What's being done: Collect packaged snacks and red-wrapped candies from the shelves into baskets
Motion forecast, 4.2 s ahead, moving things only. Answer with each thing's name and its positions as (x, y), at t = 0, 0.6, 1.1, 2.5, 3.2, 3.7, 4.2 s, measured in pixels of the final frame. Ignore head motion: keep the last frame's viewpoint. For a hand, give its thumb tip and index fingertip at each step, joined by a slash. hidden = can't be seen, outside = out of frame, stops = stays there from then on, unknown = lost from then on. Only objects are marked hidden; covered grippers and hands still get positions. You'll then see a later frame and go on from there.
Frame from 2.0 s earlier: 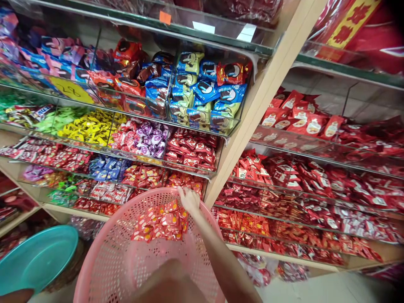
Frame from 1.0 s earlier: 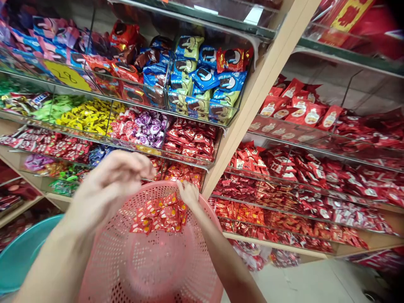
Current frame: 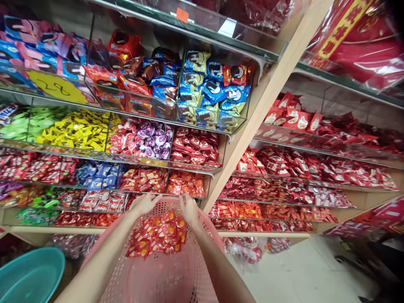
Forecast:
pink perforated plastic basket: (155, 259) (155, 251) (157, 250) (162, 254) (163, 251) stops
left hand: (162, 195)/(157, 201) (165, 191)/(160, 193) stops
right hand: (182, 197)/(180, 198) (185, 186)/(182, 183) (179, 186)/(179, 188) (164, 221)/(171, 221) (157, 213)/(160, 212) (163, 200)/(161, 209) (198, 184)/(194, 183)

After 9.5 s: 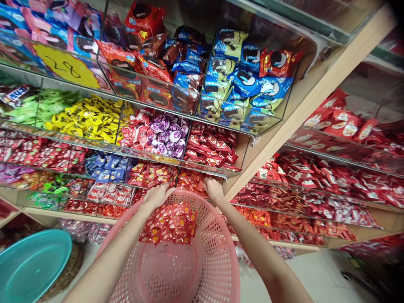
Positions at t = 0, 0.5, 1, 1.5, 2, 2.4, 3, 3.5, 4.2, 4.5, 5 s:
red-wrapped candy packet: hidden (197, 188) (184, 197) (179, 201) (179, 203) (180, 201) (178, 196) hidden hidden hidden hidden
left hand: (174, 188)/(168, 190) (174, 188)/(168, 190) (170, 192)/(172, 191) (174, 197)/(172, 201) (174, 197)/(169, 202) (174, 195)/(170, 199) (175, 191)/(170, 198) (175, 184)/(174, 194) (175, 184)/(174, 196) (175, 184)/(174, 195) (176, 186)/(175, 196)
right hand: (205, 183)/(204, 184) (203, 187)/(202, 189) (192, 198)/(192, 201) (188, 197)/(186, 202) (188, 197)/(187, 204) (190, 194)/(188, 200) (183, 194)/(181, 196) (185, 207)/(181, 196) (180, 208)/(182, 197) (179, 209)/(179, 196) (182, 204)/(182, 202)

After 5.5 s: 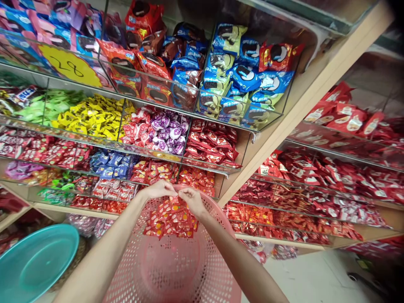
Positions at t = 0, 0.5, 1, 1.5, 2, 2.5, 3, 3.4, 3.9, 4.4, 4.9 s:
pink perforated plastic basket: (172, 250) (172, 251) (173, 251) (173, 254) (172, 256) (170, 256) (170, 251) (173, 246) (173, 242) stops
red-wrapped candy packet: (177, 197) (173, 199) (174, 199) (176, 199) (184, 202) (181, 199) hidden hidden hidden hidden hidden
left hand: (177, 196)/(174, 198) (177, 194)/(176, 196) (178, 194)/(175, 196) (177, 190)/(174, 193) stops
right hand: (179, 193)/(179, 194) (173, 199)/(177, 200) (174, 199)/(177, 201) (182, 197)/(182, 196) (187, 196)/(189, 199) (180, 199)/(179, 195) (170, 206)/(170, 199) (202, 182)/(198, 180) (187, 186)/(192, 183) (197, 182)/(196, 182) (198, 181)/(199, 185)

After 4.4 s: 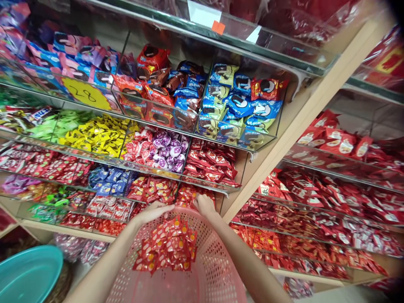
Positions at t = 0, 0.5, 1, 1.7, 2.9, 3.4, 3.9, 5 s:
pink perforated plastic basket: (170, 269) (169, 272) (166, 277) (166, 268) (167, 285) (165, 287) (165, 286) (164, 279)
red-wrapped candy packet: (194, 202) (187, 204) (177, 219) (172, 218) (189, 225) (190, 236) hidden hidden
left hand: (173, 206)/(166, 219) (174, 207)/(170, 216) (172, 217)/(167, 221) (170, 215)/(167, 219) (169, 216)/(163, 222) (168, 214)/(162, 221) stops
right hand: (196, 201)/(196, 201) (197, 200)/(199, 205) (186, 211)/(186, 216) (179, 216)/(181, 216) (193, 225)/(196, 221) (194, 232)/(199, 225) (195, 233)/(203, 234) (185, 231)/(191, 235)

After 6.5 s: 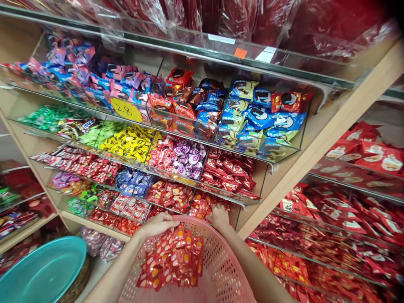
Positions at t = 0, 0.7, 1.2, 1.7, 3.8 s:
pink perforated plastic basket: (180, 278) (175, 283) (176, 285) (171, 284) (174, 277)
red-wrapped candy packet: hidden (211, 213) (180, 229) (171, 234) (170, 239)
left hand: (178, 223)/(172, 232) (172, 224)/(167, 233) (169, 229)/(175, 227) (170, 224)/(161, 235) (172, 234)/(159, 240)
right hand: (210, 216)/(211, 208) (213, 217)/(214, 208) (185, 224)/(178, 233) (177, 224)/(168, 237) (165, 244)/(165, 247)

